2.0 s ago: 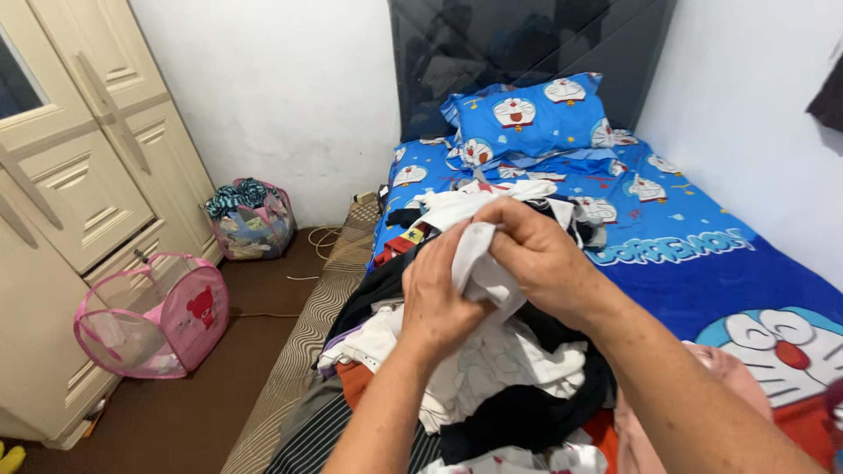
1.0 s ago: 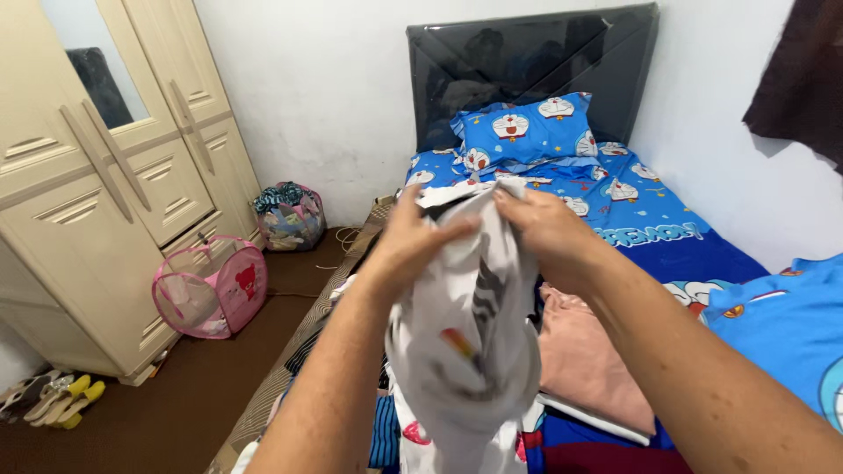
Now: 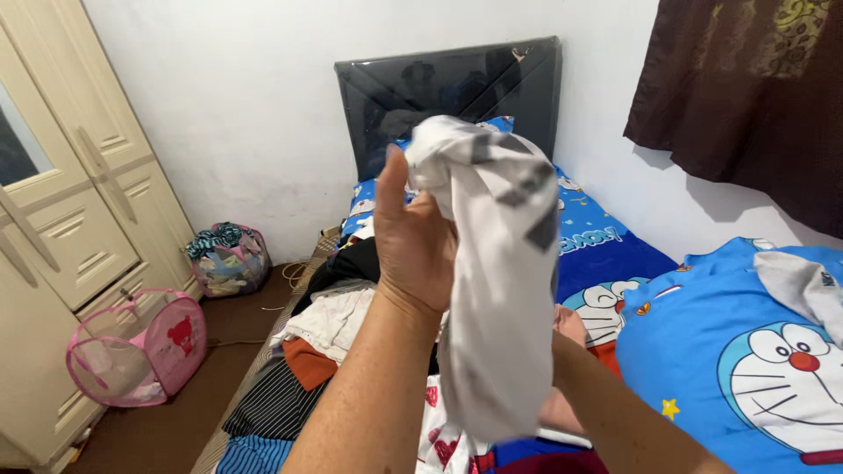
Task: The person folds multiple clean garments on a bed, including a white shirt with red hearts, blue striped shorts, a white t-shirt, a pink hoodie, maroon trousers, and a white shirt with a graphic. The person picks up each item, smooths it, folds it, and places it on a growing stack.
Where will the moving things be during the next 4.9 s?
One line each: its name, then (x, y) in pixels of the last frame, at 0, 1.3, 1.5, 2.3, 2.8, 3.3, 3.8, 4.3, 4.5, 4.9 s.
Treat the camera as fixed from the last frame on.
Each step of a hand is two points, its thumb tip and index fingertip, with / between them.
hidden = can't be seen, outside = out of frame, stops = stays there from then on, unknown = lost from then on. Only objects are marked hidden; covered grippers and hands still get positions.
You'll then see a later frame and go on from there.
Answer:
white tank top with sun and palm graphic: (498, 270) (410, 270) (403, 252) (394, 321) (394, 293) (390, 276) (398, 312) (413, 324) (386, 346) (394, 387)
left hand: (398, 166)/(456, 159) (268, 245)/(251, 239) (239, 232)/(223, 226) (271, 264)/(300, 273) (289, 264)/(299, 259) (219, 235)/(225, 232) (368, 210)/(389, 237) (341, 289)/(353, 269) (346, 292)/(347, 282) (353, 439)/(367, 420)
right hand: (475, 246)/(453, 272) (571, 172)/(577, 169) (575, 148)/(581, 139) (503, 259)/(492, 262) (518, 236)/(518, 212) (538, 208)/(537, 210) (403, 217)/(410, 224) (434, 214)/(425, 201) (447, 269)/(438, 260) (467, 412)/(459, 406)

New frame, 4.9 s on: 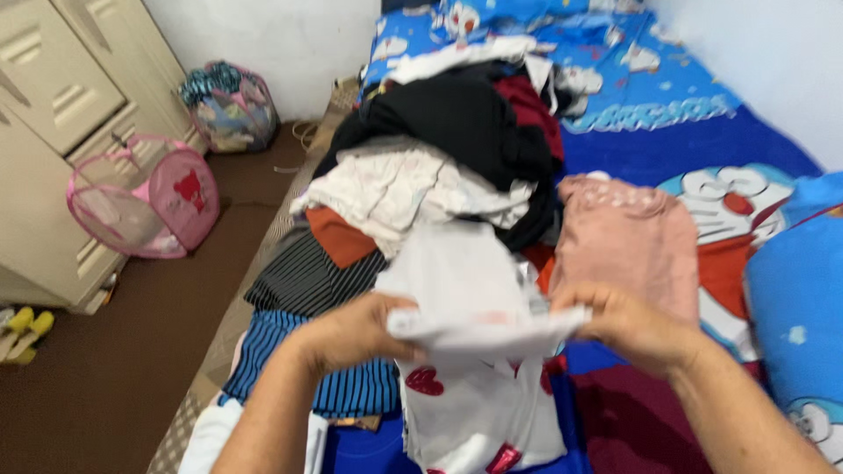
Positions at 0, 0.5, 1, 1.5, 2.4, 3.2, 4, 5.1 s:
white tank top with sun and palm graphic: (468, 296) (452, 325) (449, 310) (294, 329) outside hidden hidden hidden
cream shirt with bunny and bow print: (408, 188) (408, 188) (408, 188) (408, 188) (408, 188) (408, 188) (428, 200) outside
large black garment: (448, 121) (448, 121) (448, 121) (448, 121) (448, 121) (448, 121) (436, 105) (412, 60)
left hand: (418, 360)/(434, 335) (403, 298)/(380, 291) (406, 310)/(379, 293) (278, 295)/(307, 286) outside (390, 224)/(384, 222) (414, 214)/(412, 219) outside
right hand: (565, 334)/(553, 325) (504, 286)/(511, 270) (439, 373)/(424, 308) (346, 365)/(304, 324) (271, 442)/(276, 414) (449, 208)/(455, 170) (466, 149)/(471, 140) outside

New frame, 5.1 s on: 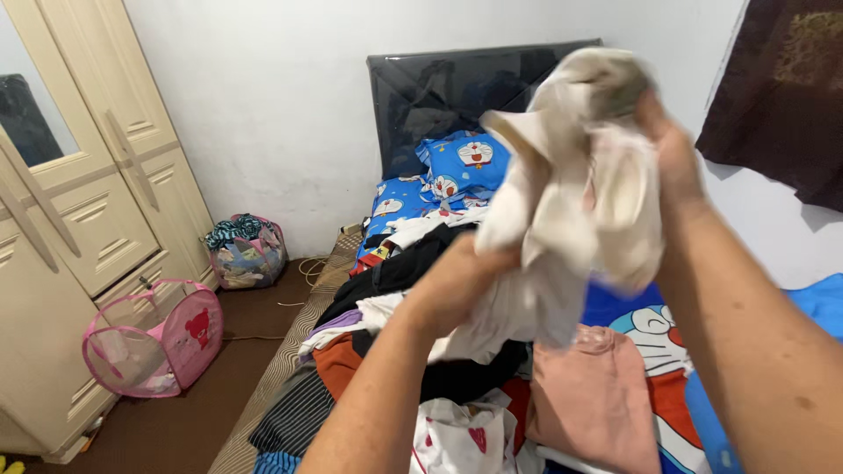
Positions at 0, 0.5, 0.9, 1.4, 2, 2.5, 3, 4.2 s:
cream shirt with bunny and bow print: (566, 211) (504, 363) (525, 331) (503, 362) (496, 302) (491, 316) (482, 263) (514, 349)
left hand: (516, 248)/(528, 240) (446, 212)/(499, 235) (405, 244)/(424, 240) (362, 228)/(372, 226) (321, 224)/(329, 222) (308, 216)/(312, 218) (246, 185)/(257, 184) (401, 245)/(410, 238)
right hand: (588, 165)/(534, 173) (566, 305)/(539, 297) (605, 218)/(604, 203) (658, 221)/(656, 239) (694, 209)/(677, 202) (707, 205)/(702, 214) (756, 167)/(736, 168) (610, 228)/(601, 210)

